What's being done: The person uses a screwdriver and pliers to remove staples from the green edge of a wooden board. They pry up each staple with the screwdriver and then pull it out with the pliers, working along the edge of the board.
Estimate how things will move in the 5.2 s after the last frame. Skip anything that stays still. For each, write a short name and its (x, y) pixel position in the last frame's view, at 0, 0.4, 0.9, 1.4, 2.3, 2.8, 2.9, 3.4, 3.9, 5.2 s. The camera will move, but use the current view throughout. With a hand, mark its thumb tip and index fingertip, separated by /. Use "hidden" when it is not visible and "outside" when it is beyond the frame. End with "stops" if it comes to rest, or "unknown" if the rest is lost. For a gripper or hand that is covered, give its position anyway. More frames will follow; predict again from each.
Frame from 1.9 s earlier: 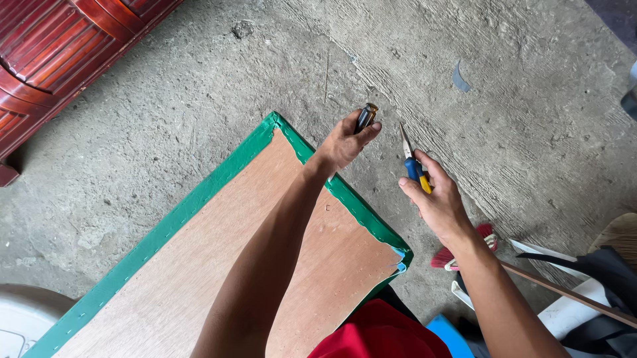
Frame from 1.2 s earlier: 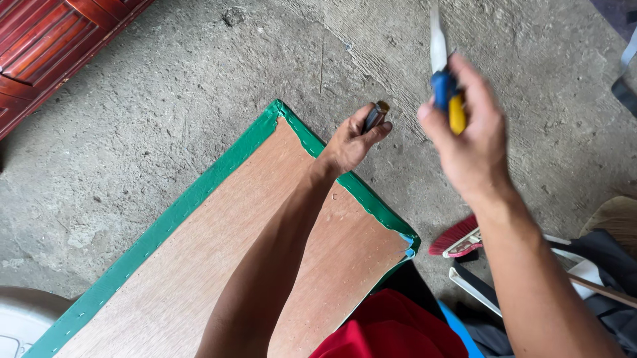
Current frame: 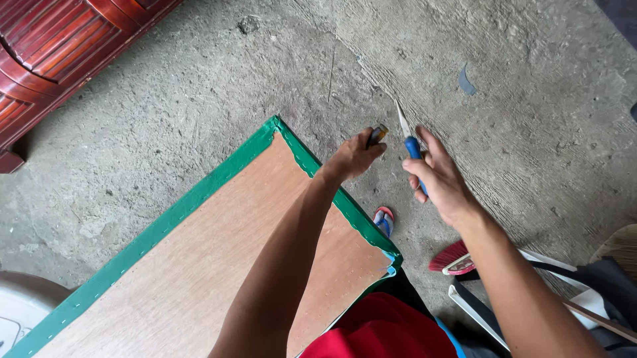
screwdriver with black and amber handle: (370, 142) (357, 142) (350, 140) (346, 150) (321, 123) (316, 120) (315, 119) (315, 120) (369, 138) (370, 137)
blue and yellow needle-nose pliers: (412, 146) (415, 195) (400, 187) (386, 203) (390, 175) (369, 148) (367, 148) (392, 164) (444, 131) (410, 131)
left hand: (385, 146)/(374, 142) (371, 145)/(360, 154) (369, 143)/(360, 145) (358, 156)/(352, 155) (338, 119)/(328, 124) (332, 113)/(324, 124) (332, 112)/(323, 123) (332, 116)/(325, 121) (391, 123)/(378, 128) (392, 122)/(380, 129)
right hand: (408, 164)/(410, 137) (412, 219)/(403, 196) (397, 207)/(389, 187) (398, 214)/(381, 191) (393, 185)/(377, 185) (391, 148)/(351, 148) (381, 150)/(348, 150) (392, 169)/(370, 168) (445, 155)/(436, 113) (418, 146)/(418, 82)

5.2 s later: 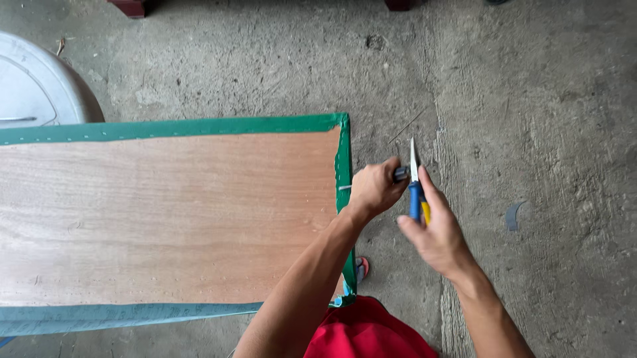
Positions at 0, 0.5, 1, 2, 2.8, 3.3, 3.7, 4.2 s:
screwdriver with black and amber handle: (382, 178) (383, 181) (379, 193) (385, 177) (387, 170) (382, 176) stops
blue and yellow needle-nose pliers: (416, 190) (495, 178) (455, 208) (437, 204) (437, 159) (497, 170) (428, 187) (447, 226)
left hand: (409, 178)/(395, 178) (404, 183)/(392, 180) (391, 195)/(390, 196) (409, 179)/(401, 175) (409, 168)/(397, 167) (403, 176)/(392, 173) (401, 181)/(393, 176) (401, 179)/(397, 179)
right hand: (413, 207)/(452, 156) (450, 191)/(501, 157) (436, 229)/(466, 195) (419, 223)/(445, 189) (419, 180)/(443, 138) (426, 183)/(456, 150) (411, 202)/(443, 168) (434, 238)/(454, 211)

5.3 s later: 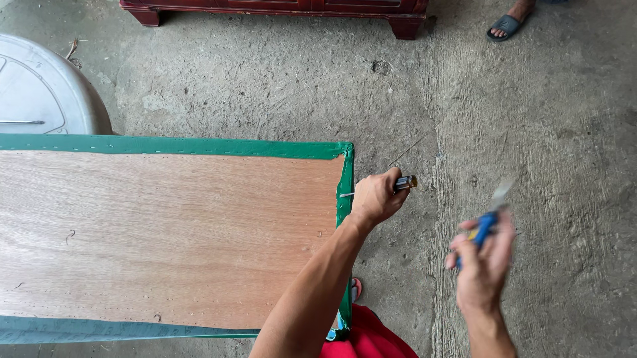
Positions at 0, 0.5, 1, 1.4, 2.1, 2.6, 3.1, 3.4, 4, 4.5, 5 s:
screwdriver with black and amber handle: (384, 187) (383, 186) (381, 197) (383, 199) (387, 187) (385, 183) (383, 179) (383, 181) (381, 185) (379, 194) (388, 171)
blue and yellow needle-nose pliers: (486, 224) (494, 200) (424, 206) (428, 253) (433, 259) (431, 265) (480, 224) (422, 188) (477, 190) (432, 232) (440, 237)
left hand: (407, 188)/(395, 186) (408, 190)/(395, 188) (407, 199)/(397, 194) (396, 202)/(392, 203) (410, 191)/(401, 187) (408, 184)/(398, 183) (402, 176)/(391, 177) (406, 180)/(393, 179) (404, 185)/(392, 183) (399, 197)/(393, 194) (406, 174)/(398, 173)
right hand: (461, 240)/(496, 204) (458, 210)/(505, 189) (412, 232)/(432, 192) (409, 269)/(434, 239) (415, 273)/(440, 246) (415, 278)/(441, 254) (453, 238)/(494, 203) (415, 206)/(458, 163) (430, 201)/(470, 161) (413, 254)/(442, 220) (427, 247)/(431, 221)

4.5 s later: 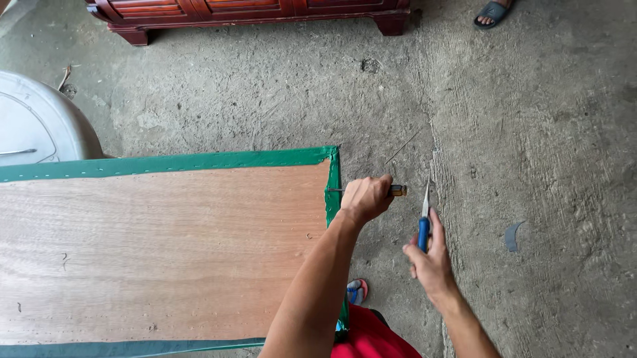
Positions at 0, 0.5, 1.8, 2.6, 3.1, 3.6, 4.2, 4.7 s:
screwdriver with black and amber handle: (370, 190) (377, 167) (271, 176) (276, 222) (278, 234) (278, 234) (276, 232) (368, 196)
blue and yellow needle-nose pliers: (424, 225) (431, 228) (366, 221) (379, 229) (358, 218) (368, 218) (364, 237) (429, 182)
left hand: (391, 192)/(384, 190) (395, 169)/(387, 168) (294, 175)/(289, 152) (293, 217)/(287, 188) (296, 234)/(288, 198) (295, 235)/(289, 198) (294, 235)/(288, 200) (387, 195)/(386, 190)
right hand: (406, 247)/(433, 212) (419, 239)/(422, 213) (378, 233)/(361, 229) (390, 239)/(366, 232) (361, 228)/(352, 215) (382, 229)/(363, 206) (368, 242)/(353, 244) (429, 188)/(411, 182)

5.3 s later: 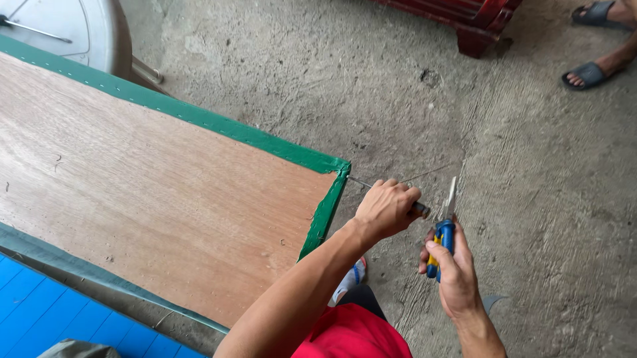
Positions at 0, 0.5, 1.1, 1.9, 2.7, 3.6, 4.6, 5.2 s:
screwdriver with black and amber handle: (392, 197) (390, 192) (393, 189) (389, 174) (392, 202) (389, 171) (385, 180) (382, 191)
blue and yellow needle-nose pliers: (446, 228) (427, 230) (425, 243) (513, 210) (427, 225) (462, 230) (470, 202) (449, 255)
left hand: (419, 213)/(408, 204) (422, 201)/(407, 195) (422, 201)/(409, 195) (416, 173)/(400, 173) (415, 209)/(404, 203) (417, 174)/(406, 172) (406, 185)/(399, 183) (392, 198)/(388, 202)
right hand: (430, 243)/(432, 226) (416, 252)/(432, 210) (412, 265)/(430, 226) (464, 220)/(533, 195) (413, 239)/(442, 199) (433, 244)/(479, 218) (428, 206)/(465, 177) (432, 263)/(460, 247)

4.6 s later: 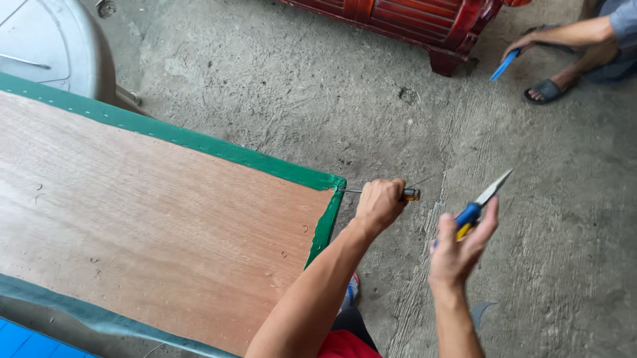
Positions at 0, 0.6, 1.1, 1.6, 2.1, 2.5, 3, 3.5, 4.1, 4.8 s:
screwdriver with black and amber handle: (384, 193) (381, 203) (384, 226) (290, 197) (289, 194) (290, 192) (290, 192) (291, 191) (290, 195) (287, 197)
blue and yellow needle-nose pliers: (472, 211) (451, 263) (408, 245) (379, 204) (387, 209) (386, 206) (383, 209) (371, 227) (374, 221) (379, 218)
left hand: (405, 197)/(398, 195) (391, 210)/(388, 214) (396, 231)/(390, 225) (313, 189)/(304, 193) (310, 187)/(304, 190) (309, 188)/(305, 190) (311, 187)/(306, 189) (313, 187)/(307, 189) (311, 192)/(305, 194) (306, 193)/(302, 194)
right hand: (432, 217)/(464, 187) (436, 272)/(460, 254) (402, 260)/(396, 241) (390, 224)/(375, 200) (397, 229)/(379, 210) (401, 222)/(385, 195) (392, 223)/(384, 203) (364, 230)/(359, 226) (367, 231)/(367, 222) (376, 226)/(376, 207)

